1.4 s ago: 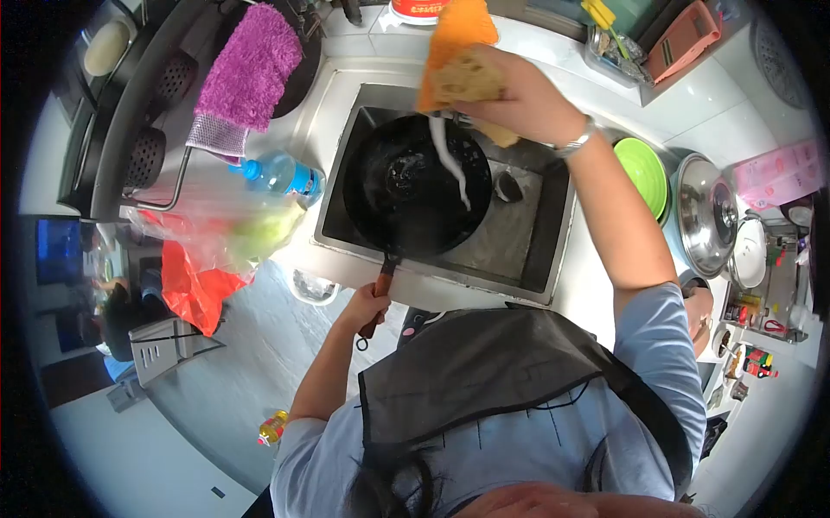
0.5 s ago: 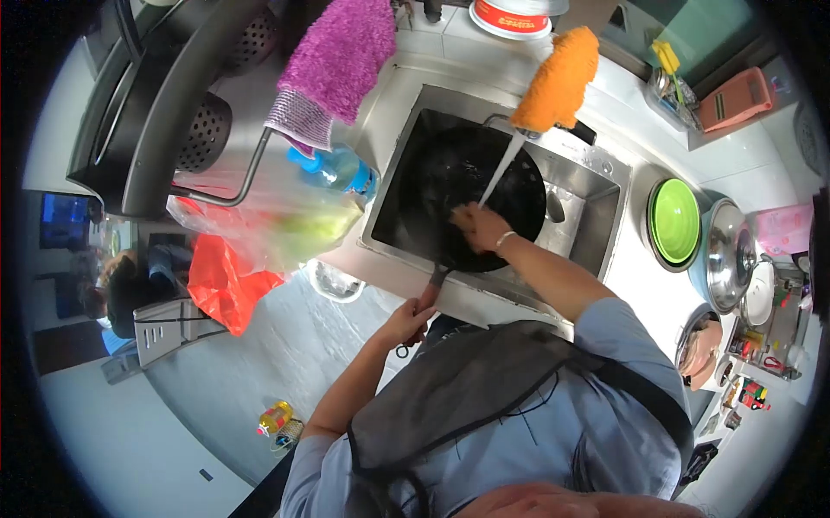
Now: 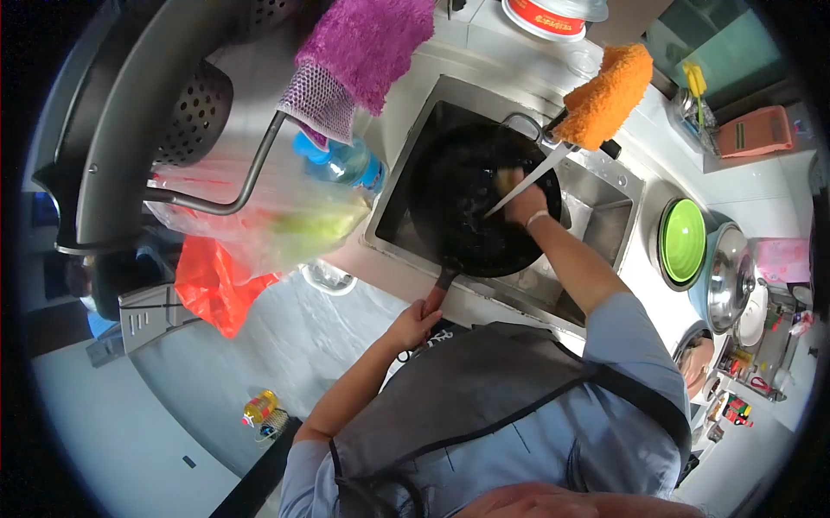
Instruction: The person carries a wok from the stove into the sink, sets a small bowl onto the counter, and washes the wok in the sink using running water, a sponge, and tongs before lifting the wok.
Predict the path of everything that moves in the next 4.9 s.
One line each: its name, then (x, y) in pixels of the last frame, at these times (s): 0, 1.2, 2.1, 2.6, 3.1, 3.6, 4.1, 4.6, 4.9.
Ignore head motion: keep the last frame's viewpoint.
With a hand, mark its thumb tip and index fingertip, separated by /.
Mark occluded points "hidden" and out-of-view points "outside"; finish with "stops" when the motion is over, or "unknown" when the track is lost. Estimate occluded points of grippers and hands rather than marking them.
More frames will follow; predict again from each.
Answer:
black wok with wooden handle: (484, 199) (482, 198) (480, 198) (480, 196) (478, 180) (475, 171) (480, 194) stops
yellow sponge: (510, 180) (491, 183) (473, 192) (499, 246) (483, 227) (480, 186) (445, 200) (461, 218) (489, 137)
left hand: (442, 313)/(432, 310) (439, 312)/(427, 315) (439, 312)/(426, 314) (432, 314)/(428, 309) (424, 314)/(413, 309) (418, 307)/(407, 297) (430, 315)/(422, 300) stops
right hand: (506, 194)/(506, 179) (487, 194)/(490, 178) (468, 200)/(466, 190) (494, 250)/(489, 230) (493, 240)/(491, 216) (487, 197)/(487, 176) (452, 218)/(453, 195) (474, 228)/(472, 199) (487, 143)/(494, 131)

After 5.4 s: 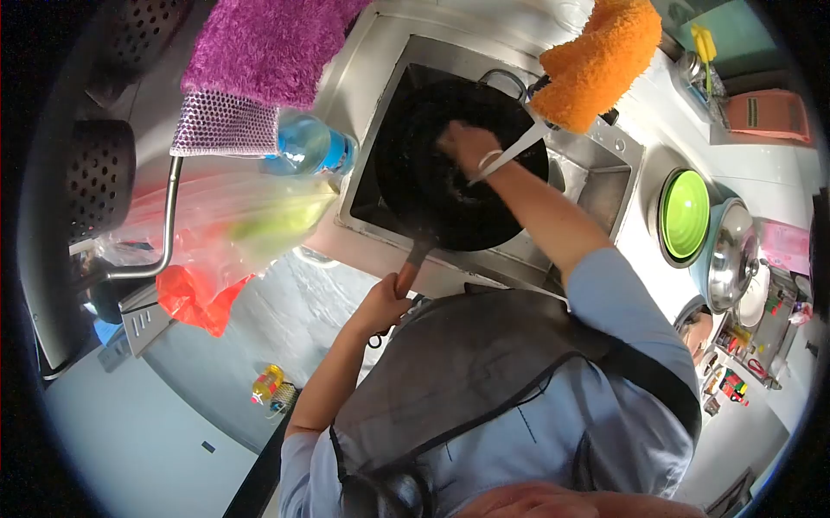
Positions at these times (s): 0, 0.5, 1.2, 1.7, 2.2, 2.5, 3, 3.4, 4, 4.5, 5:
black wok with wooden handle: (460, 166) (461, 166) (470, 167) (459, 159) (444, 132) (442, 133) (436, 138) (428, 143) (434, 133) (439, 134) (452, 145)
yellow sponge: (447, 142) (404, 140) (464, 191) (520, 216) (579, 145) (562, 175) (568, 207) (648, 125) (614, 153) (544, 155) (652, 138)
black faucet lever: (610, 117) (610, 117) (610, 117) (610, 117) (596, 101) stops
left hand: (408, 302)/(401, 292) (405, 296)/(400, 282) (415, 298)/(409, 293) (411, 302)/(402, 294) (379, 277)/(369, 272) (374, 281)/(364, 273) (380, 279)/(369, 273) (380, 282)/(369, 277) (382, 280)/(371, 276) (384, 283)/(372, 278) (385, 307)/(373, 302)
right hand: (449, 160)/(451, 146) (415, 147)/(416, 131) (455, 166)/(452, 161) (518, 219)/(509, 202) (588, 147)/(607, 107) (564, 207)/(578, 166) (576, 209)/(579, 186) (633, 131)/(656, 125) (613, 170)/(621, 152) (547, 173)/(543, 165) (637, 162)/(647, 136)

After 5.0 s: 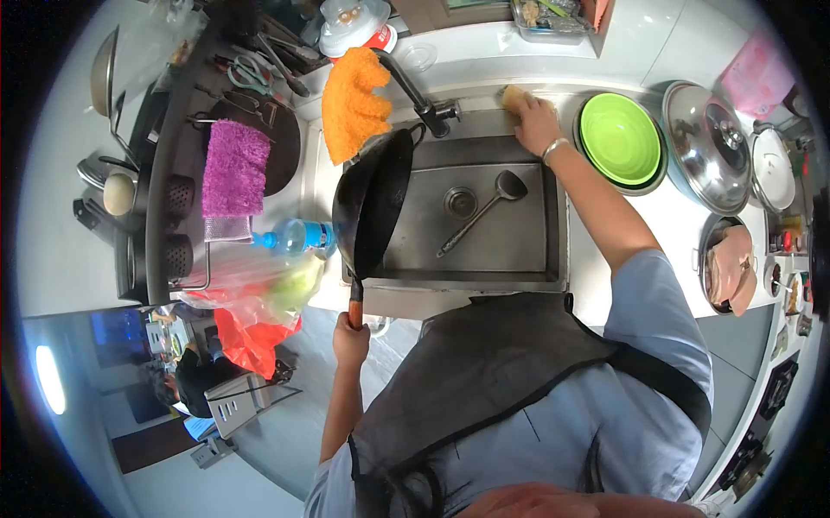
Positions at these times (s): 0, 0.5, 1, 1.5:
black wok with wooden handle: (372, 201) (396, 213) (445, 227) (613, 342)
yellow sponge: (516, 100) (529, 118) (529, 118) hidden
left hand: (364, 326)/(356, 324) (374, 342)/(366, 340) (386, 347)/(377, 342) (507, 438)/(505, 432)
right hand: (521, 129)/(514, 101) (543, 310)/(521, 281) (555, 392)/(556, 386) (649, 434)/(649, 430)

